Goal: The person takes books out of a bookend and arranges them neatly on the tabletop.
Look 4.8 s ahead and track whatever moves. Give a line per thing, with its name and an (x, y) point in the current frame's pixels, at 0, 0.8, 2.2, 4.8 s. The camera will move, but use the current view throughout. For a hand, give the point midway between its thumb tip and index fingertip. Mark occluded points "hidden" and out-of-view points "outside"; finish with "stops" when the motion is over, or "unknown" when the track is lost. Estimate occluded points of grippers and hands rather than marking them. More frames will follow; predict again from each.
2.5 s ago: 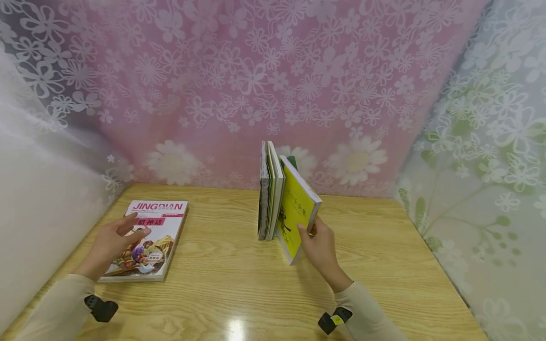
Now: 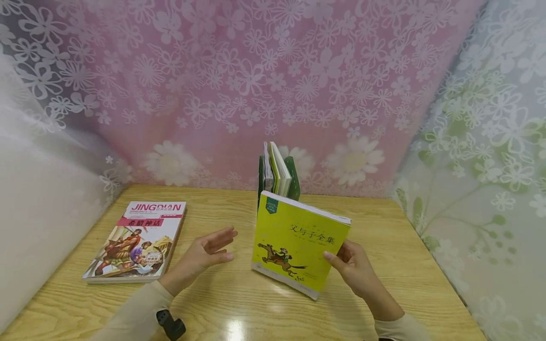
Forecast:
yellow book with horse cartoon: (299, 245) (260, 243) (232, 252) (134, 236)
yellow book with two figures and chest: (281, 173) (281, 173) (281, 173) (277, 186)
left hand: (239, 239) (242, 248) (219, 256) (127, 239)
right hand: (325, 244) (290, 237) (282, 230) (284, 186)

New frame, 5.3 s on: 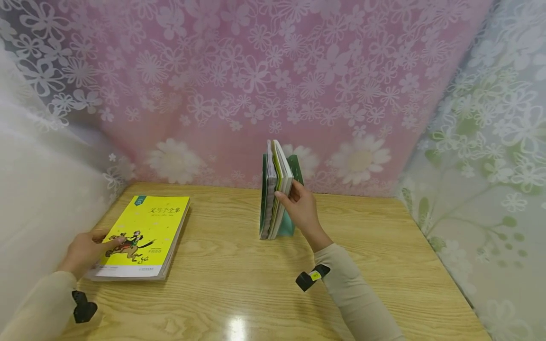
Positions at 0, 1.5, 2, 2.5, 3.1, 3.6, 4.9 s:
yellow book with two figures and chest: (283, 189) (289, 197) (297, 205) (303, 214) (318, 225) (337, 236) (299, 241)
left hand: (124, 231) (127, 224) (151, 219) (170, 221) (183, 226) (193, 228) (230, 226)
right hand: (287, 185) (294, 198) (306, 209) (317, 217) (337, 226) (357, 236) (323, 235)

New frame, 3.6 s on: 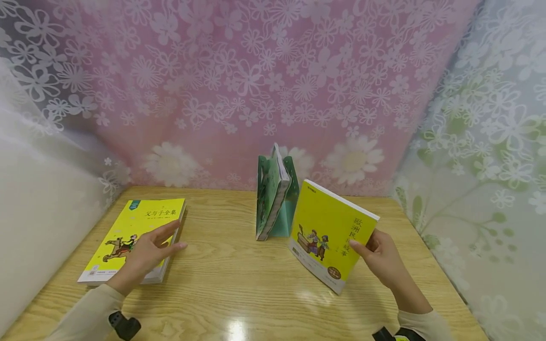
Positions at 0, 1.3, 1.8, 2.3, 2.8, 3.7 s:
yellow book with two figures and chest: (331, 235) (294, 240) (282, 234) (276, 233) (271, 232) (226, 228)
left hand: (189, 230) (226, 227) (245, 228) (251, 238) (245, 240) (204, 240)
right hand: (351, 234) (317, 234) (310, 228) (305, 223) (301, 225) (310, 205)

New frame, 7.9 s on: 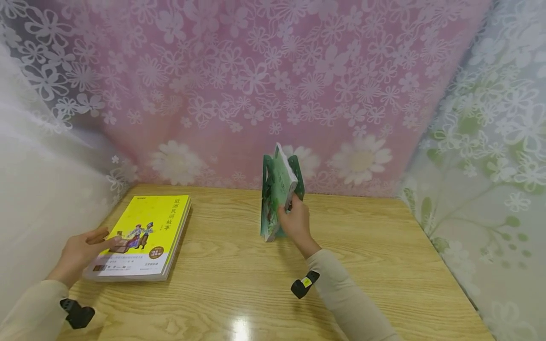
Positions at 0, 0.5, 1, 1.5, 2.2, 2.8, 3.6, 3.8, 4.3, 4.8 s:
green book with cat illustration: (281, 191) (284, 199) (293, 209) (309, 221) (323, 231) (299, 228) (254, 214) (245, 215) (237, 221) (229, 223)
left hand: (119, 228) (135, 218) (161, 219) (181, 223) (202, 222) (211, 218) (214, 214) (217, 213) (223, 224) (218, 224)
right hand: (287, 200) (298, 205) (313, 212) (333, 220) (351, 228) (329, 223) (288, 208) (279, 207) (270, 209) (266, 213)

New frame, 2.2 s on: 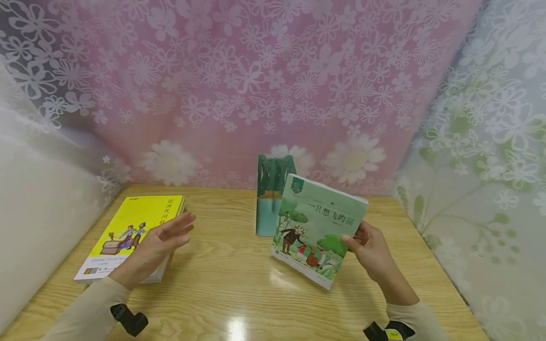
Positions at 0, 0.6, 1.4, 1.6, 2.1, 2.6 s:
green book with cat illustration: (318, 230) (295, 227) (249, 214) (240, 215) (232, 221) (224, 224)
left hand: (196, 223) (206, 219) (209, 215) (212, 213) (218, 224) (213, 224)
right hand: (345, 227) (324, 222) (283, 207) (275, 207) (265, 209) (261, 212)

